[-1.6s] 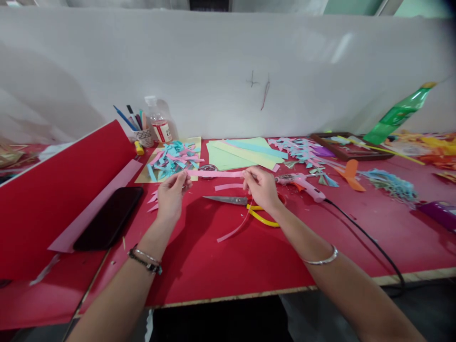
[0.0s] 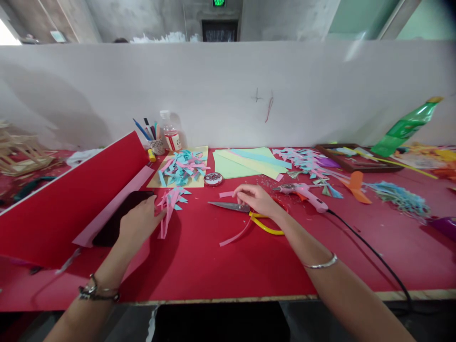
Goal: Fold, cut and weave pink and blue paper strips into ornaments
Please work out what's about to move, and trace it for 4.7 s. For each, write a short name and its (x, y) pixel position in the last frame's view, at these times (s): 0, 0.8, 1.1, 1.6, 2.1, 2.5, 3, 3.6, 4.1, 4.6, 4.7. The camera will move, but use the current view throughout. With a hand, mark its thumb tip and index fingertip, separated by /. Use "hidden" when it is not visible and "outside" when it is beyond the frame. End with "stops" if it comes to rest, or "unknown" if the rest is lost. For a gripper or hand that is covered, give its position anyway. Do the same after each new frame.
pink paper strip: (251, 217) (234, 205) (246, 198) (245, 207) (228, 214) (228, 216) (230, 208) (226, 202) (222, 196) (226, 211) (226, 210)
left hand: (168, 208)/(164, 200) (203, 221)/(207, 202) (241, 212)/(243, 206) (220, 206)/(219, 215) (226, 210)/(224, 222) (227, 215)/(223, 224) (219, 205)/(219, 216) (209, 195)/(209, 207) (207, 193)/(206, 203) (224, 209)/(227, 216) (223, 208)/(227, 214)
right hand: (237, 195)/(233, 199) (237, 208)/(236, 212) (254, 184)/(253, 191) (250, 196)/(253, 202) (232, 212)/(235, 218) (229, 219)/(228, 217) (231, 217)/(228, 204) (233, 211)/(236, 210) (245, 196)/(245, 203) (231, 210)/(231, 216) (232, 208)/(233, 216)

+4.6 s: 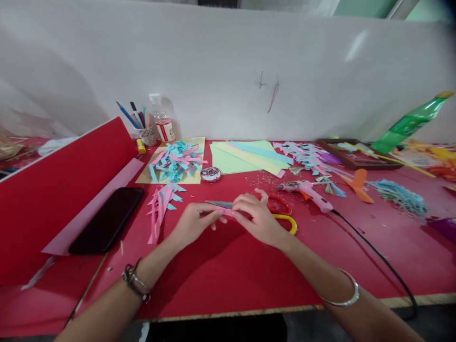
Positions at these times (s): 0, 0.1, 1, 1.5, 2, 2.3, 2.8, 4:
pink paper strip: (226, 212) (225, 211) (224, 196) (225, 188) (226, 189) (226, 189) (220, 200) (197, 281)
left hand: (224, 211)/(227, 218) (223, 210)/(227, 216) (202, 192)/(204, 199) (196, 187)/(198, 194) (195, 187)/(199, 194) (195, 186)/(198, 194) (186, 191)/(189, 189) (217, 280)/(218, 266)
right hand: (232, 212)/(232, 218) (233, 211)/(233, 218) (246, 198)/(246, 203) (256, 186)/(254, 196) (258, 187)/(260, 201) (259, 187)/(262, 203) (251, 193)/(254, 208) (206, 250)/(212, 257)

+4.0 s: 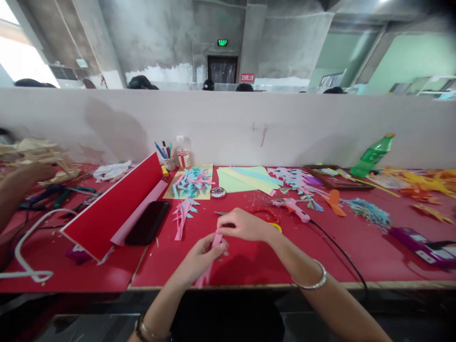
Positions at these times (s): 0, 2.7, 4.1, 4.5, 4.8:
pink paper strip: (215, 245) (187, 229) stops
light blue paper strip: (255, 176) (239, 194) (235, 254) stops
left hand: (226, 245)/(226, 245) (229, 249)/(230, 223) (214, 247)/(210, 251) (211, 246)/(206, 250) (208, 244)/(204, 248)
right hand: (220, 230)/(223, 237) (251, 189)/(253, 196) (237, 247)/(240, 249) (238, 244)/(243, 248) (238, 243)/(243, 248)

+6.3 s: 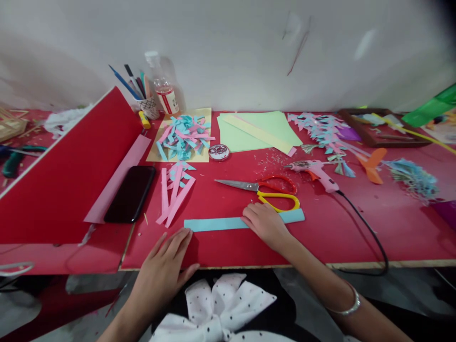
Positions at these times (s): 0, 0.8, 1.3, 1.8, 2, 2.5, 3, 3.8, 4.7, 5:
light blue paper strip: (240, 222) (252, 222) (244, 222) (243, 222) (243, 221) (243, 220) (243, 223) (243, 222) (258, 220) (252, 222)
left hand: (197, 261)/(192, 233) (203, 232)/(210, 220) (205, 223)/(202, 227) (200, 224)/(195, 228) (193, 224)/(192, 225) (227, 259)/(229, 231) (207, 255)/(211, 230) (205, 253)/(210, 230) (219, 219)/(227, 219) (225, 228)/(222, 225)
right hand: (242, 216)/(247, 220) (227, 226)/(225, 228) (226, 223)/(231, 227) (228, 221)/(235, 224) (228, 221)/(234, 224) (227, 220)/(230, 221) (244, 223)/(252, 222) (298, 213)/(302, 220) (238, 226)/(226, 216) (234, 222)/(236, 226)

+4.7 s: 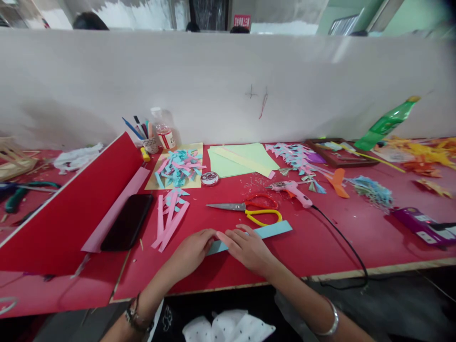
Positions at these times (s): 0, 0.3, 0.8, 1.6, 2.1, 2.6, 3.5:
light blue paper strip: (246, 237) (240, 240) (226, 245) (223, 240) (213, 251) (227, 237) (218, 234)
left hand: (211, 240)/(219, 240) (216, 247)/(214, 245) (206, 242)/(196, 255) (198, 243)/(199, 246) (204, 243)/(201, 250) (175, 234)/(180, 234) (199, 233)/(193, 245)
right hand: (228, 245)/(217, 235) (225, 241)/(227, 245) (245, 236)/(246, 240) (222, 241)/(226, 245) (216, 246)/(225, 254) (249, 236)/(254, 246) (264, 222)/(266, 229)

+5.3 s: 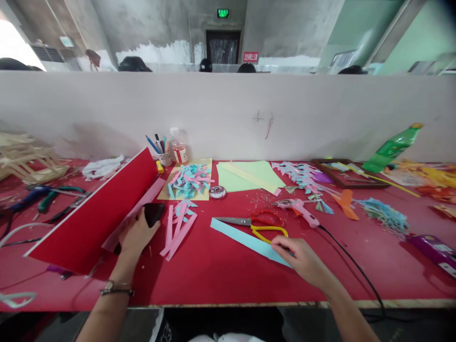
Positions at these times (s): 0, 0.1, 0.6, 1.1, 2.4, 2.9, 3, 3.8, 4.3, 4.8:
light blue paper strip: (253, 243) (253, 245) (234, 258) (236, 255) (254, 239) (239, 255) (237, 258) (222, 248) (229, 259) (231, 263)
left hand: (159, 218)/(146, 207) (158, 217)/(146, 206) (230, 254)/(230, 252) (222, 254)/(225, 259) (180, 231)/(181, 237) (226, 254)/(222, 256) (228, 256)/(222, 259) (210, 247)/(208, 254) (224, 251)/(224, 253) (209, 253)/(207, 261)
right hand: (272, 245)/(275, 256) (271, 246)/(273, 257) (242, 251)/(239, 255) (252, 250)/(253, 256) (276, 245)/(279, 255) (251, 250)/(250, 256) (246, 252)/(244, 258) (282, 238)/(279, 240) (236, 259)/(238, 259) (244, 259)/(253, 270)

